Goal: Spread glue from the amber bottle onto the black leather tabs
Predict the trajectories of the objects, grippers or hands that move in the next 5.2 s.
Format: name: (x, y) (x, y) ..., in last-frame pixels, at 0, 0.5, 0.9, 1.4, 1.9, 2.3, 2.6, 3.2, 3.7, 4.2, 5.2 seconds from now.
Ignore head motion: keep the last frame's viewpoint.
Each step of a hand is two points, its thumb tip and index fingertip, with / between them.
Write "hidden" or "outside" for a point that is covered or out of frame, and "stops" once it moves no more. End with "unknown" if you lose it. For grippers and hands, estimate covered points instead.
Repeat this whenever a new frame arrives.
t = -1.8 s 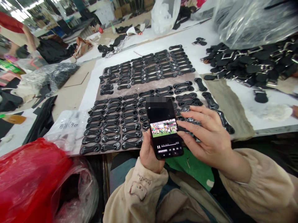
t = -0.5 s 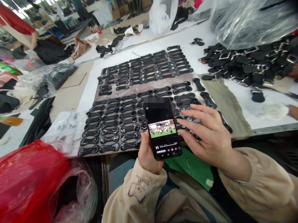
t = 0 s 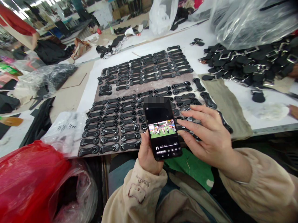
black smartphone: (162, 129) (163, 129) (162, 129) (162, 128) (161, 128) (159, 127) (158, 127) (154, 125) (156, 126) (157, 128) (158, 127)
left hand: (143, 131)/(158, 122) (142, 132)/(158, 122) (142, 131)/(158, 122) (141, 132)/(157, 123) (141, 131)/(157, 122) (139, 131)/(155, 122) (138, 131)/(155, 123) (135, 130)/(151, 122) (137, 130)/(151, 120) (137, 130)/(153, 120) (138, 131)/(155, 121)
right hand: (183, 131)/(178, 123) (183, 131)/(179, 123) (182, 131)/(179, 123) (183, 131)/(179, 123) (179, 140)/(175, 131) (178, 145)/(174, 136) (178, 152)/(174, 144) (177, 162)/(170, 155) (178, 160)/(173, 148) (173, 160)/(167, 146) (179, 143)/(173, 135)

